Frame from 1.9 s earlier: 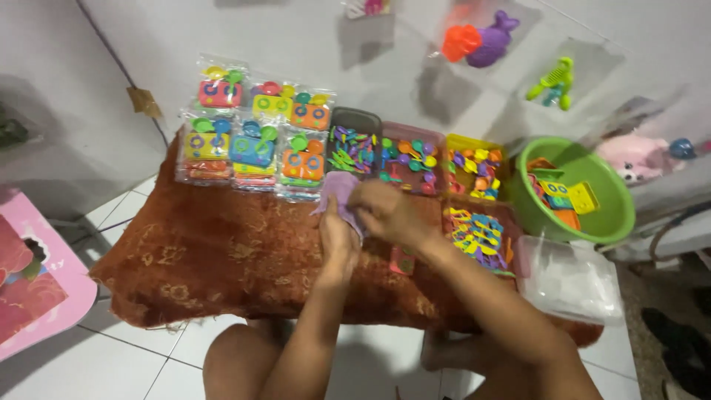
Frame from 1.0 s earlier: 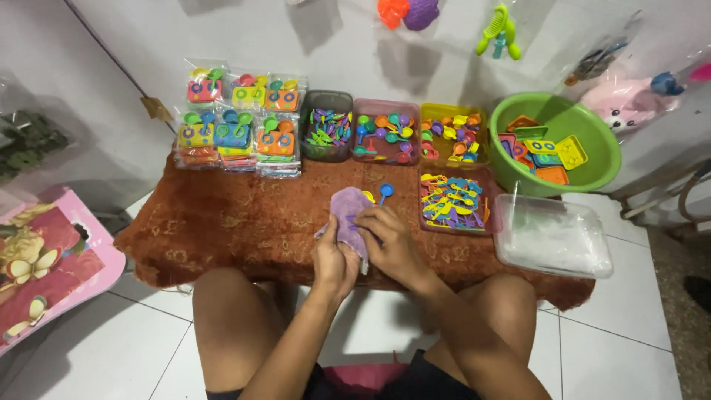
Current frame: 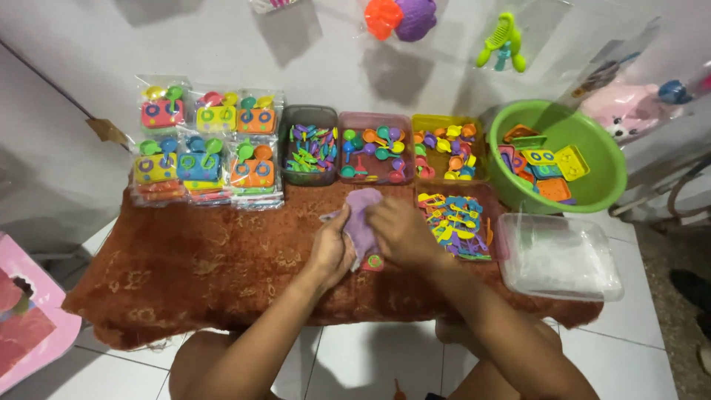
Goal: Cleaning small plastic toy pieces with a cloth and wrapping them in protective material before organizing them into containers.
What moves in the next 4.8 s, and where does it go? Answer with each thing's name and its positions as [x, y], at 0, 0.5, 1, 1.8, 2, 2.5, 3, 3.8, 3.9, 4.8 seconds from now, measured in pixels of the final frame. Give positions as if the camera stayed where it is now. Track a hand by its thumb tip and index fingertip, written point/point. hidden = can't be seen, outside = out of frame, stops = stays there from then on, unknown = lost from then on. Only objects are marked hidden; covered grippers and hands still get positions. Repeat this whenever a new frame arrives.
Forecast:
purple and white cloth: [362, 219] [366, 219] [364, 218] [364, 216] [361, 216] [362, 218] [363, 221] [361, 222] [361, 225] [236, 168]
left hand: [346, 207]/[361, 209] [350, 210]/[365, 213] [349, 206]/[365, 207] [345, 208]/[362, 208] [342, 205]/[359, 204] [347, 212]/[362, 211] [347, 211]/[363, 211] [347, 218]/[362, 221] [347, 212]/[361, 213] [190, 169]/[204, 161]
right hand: [372, 228]/[370, 227] [371, 238]/[372, 236] [371, 224]/[367, 224] [372, 235]/[358, 233] [376, 230]/[361, 225] [369, 235]/[360, 229] [378, 229]/[370, 224] [373, 233]/[369, 227] [373, 236]/[367, 232] [362, 212]/[363, 209]

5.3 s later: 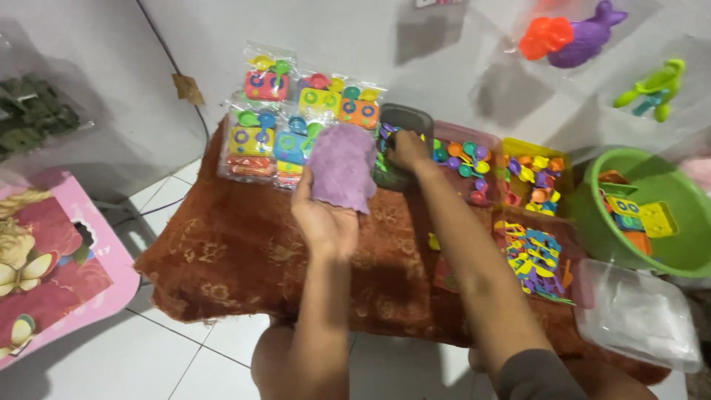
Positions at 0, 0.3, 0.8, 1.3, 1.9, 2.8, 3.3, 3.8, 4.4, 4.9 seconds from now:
purple and white cloth: [342, 167] [344, 166] [381, 189] [444, 239] [459, 248] [469, 247] [465, 244] [468, 248] [461, 242] [466, 248]
small green toy pieces: hidden hidden [422, 141] [451, 233] [461, 245] [473, 239] [460, 248] [476, 236] [468, 247] [474, 237]
left hand: [304, 163]/[322, 153] [302, 161]/[321, 152] [352, 173]/[356, 171] [426, 213]/[435, 220] [443, 230]/[455, 233] [457, 228]/[467, 231] [448, 233]/[458, 236] [456, 230]/[468, 231] [441, 239]/[451, 241] [452, 230]/[462, 234]
right hand: [390, 152]/[390, 148] [396, 155]/[394, 150] [424, 148]/[428, 142] [473, 253]/[463, 246] [480, 256]/[472, 256] [492, 251]/[485, 252] [484, 259]/[474, 257] [497, 245]/[491, 245] [490, 257]/[481, 256] [494, 246]/[488, 247]

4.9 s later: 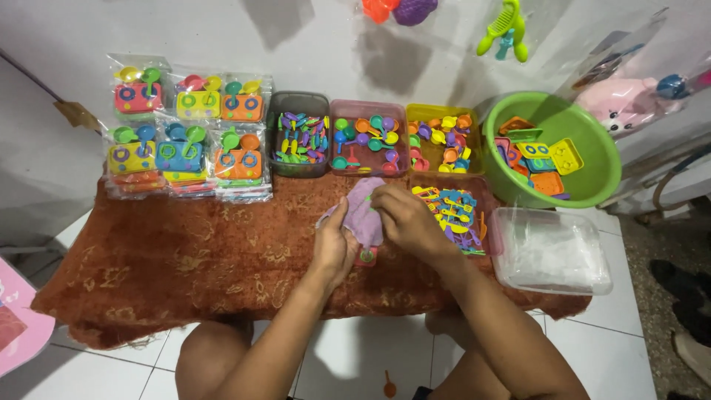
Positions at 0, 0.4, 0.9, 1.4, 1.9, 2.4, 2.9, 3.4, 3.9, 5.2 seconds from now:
purple and white cloth: [362, 213] [362, 212] [344, 201] [310, 207] [311, 208] [316, 210] [321, 211] [324, 211] [325, 212] [351, 217]
small green toy pieces: [370, 201] [369, 202] [391, 194] [385, 258] stops
left hand: [343, 198]/[358, 200] [343, 204]/[358, 206] [315, 184]/[326, 191] [282, 186]/[288, 188] [285, 186]/[293, 185] [292, 188]/[300, 189] [294, 185]/[301, 198] [298, 187]/[304, 199] [299, 187]/[306, 199] [334, 191]/[342, 195]
right hand: [379, 206]/[373, 208] [378, 207]/[373, 211] [395, 200]/[392, 197] [433, 199]/[434, 195] [446, 226]/[436, 208] [433, 230]/[424, 221] [444, 211]/[448, 205] [445, 217]/[448, 212] [438, 227]/[442, 218] [451, 182]/[452, 181]

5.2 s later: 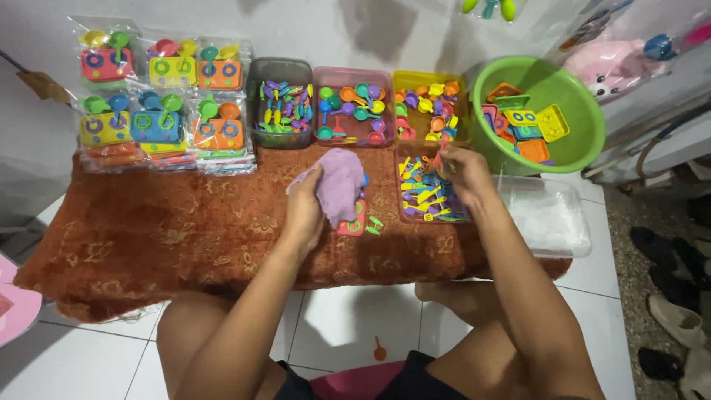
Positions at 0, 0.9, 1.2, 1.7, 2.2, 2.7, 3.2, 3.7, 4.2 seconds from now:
purple and white cloth: [338, 186] [346, 180] [343, 171] [341, 164] [340, 166] [341, 170] [344, 172] [344, 180] [343, 185]
bunch of pink toy cutlery: [441, 157] [355, 168] [346, 166] [341, 156] [341, 156] [339, 160] [341, 163] [342, 173] [340, 170]
left hand: [320, 159]/[329, 164] [341, 172]/[345, 180] [330, 173]/[337, 173] [332, 163]/[329, 148] [336, 176]/[335, 166] [343, 183]/[336, 168] [346, 181]/[339, 171] [341, 182]/[333, 173] [341, 186]/[342, 189]
right hand: [441, 150]/[442, 149] [354, 191]/[355, 157] [357, 177]/[365, 161] [369, 199]/[360, 167] [363, 182]/[357, 163] [346, 185]/[353, 174] [371, 160]/[366, 179] [397, 159]/[370, 148] [362, 174]/[363, 167]

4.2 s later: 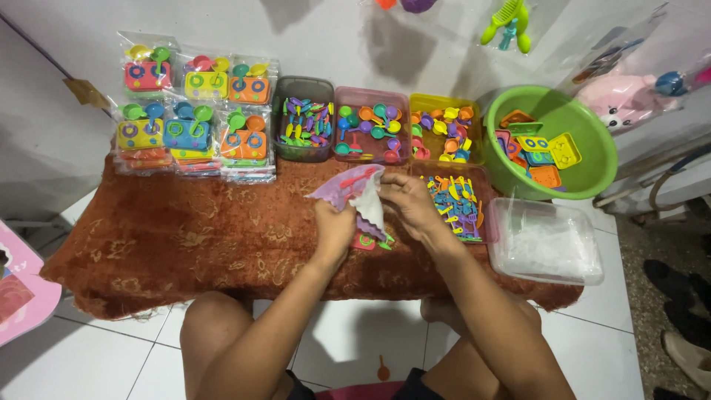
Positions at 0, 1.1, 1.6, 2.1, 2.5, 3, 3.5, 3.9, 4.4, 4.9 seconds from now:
purple and white cloth: [358, 197] [371, 199] [371, 199] [370, 205] [366, 203] [359, 196] [364, 189] [363, 192] [359, 195] [359, 198]
bunch of pink toy cutlery: [355, 182] [374, 202] [376, 203] [366, 211] [361, 214] [361, 201] [367, 180] [371, 184] [369, 181] [368, 177]
left hand: [355, 197]/[356, 200] [322, 172]/[351, 182] [366, 195]/[360, 180] [372, 199]/[360, 182] [371, 203]/[360, 185] [359, 190]/[349, 174] [358, 200]/[357, 185] [365, 204]/[361, 189] [354, 206]/[354, 185] [355, 202]/[358, 192]
right hand: [376, 187]/[377, 180] [387, 195]/[388, 189] [384, 198]/[381, 179] [379, 193]/[382, 183] [374, 195]/[377, 184] [377, 181]/[375, 172] [373, 191]/[378, 186] [374, 194]/[381, 188] [370, 192]/[373, 183] [373, 197]/[374, 188]

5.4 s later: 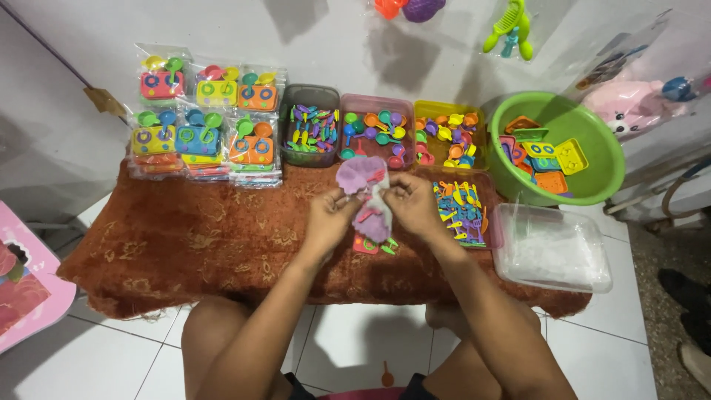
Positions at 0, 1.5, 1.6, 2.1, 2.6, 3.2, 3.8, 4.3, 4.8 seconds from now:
purple and white cloth: [368, 197] [375, 198] [374, 202] [368, 198] [368, 192] [372, 205] [370, 211] [371, 212] [375, 207]
left hand: [365, 195]/[363, 199] [378, 204]/[370, 192] [376, 200]/[372, 191] [368, 198]/[364, 192] [360, 190]/[360, 198] [367, 207]/[358, 216] [368, 197]/[358, 186] [367, 198]/[362, 188] [364, 198]/[364, 185]
right hand: [382, 194]/[380, 183] [380, 189]/[384, 181] [381, 189]/[386, 183] [377, 196]/[382, 183] [387, 178]/[383, 177] [381, 192]/[386, 180] [375, 195]/[383, 176] [376, 196]/[385, 180] [381, 188]/[387, 174]

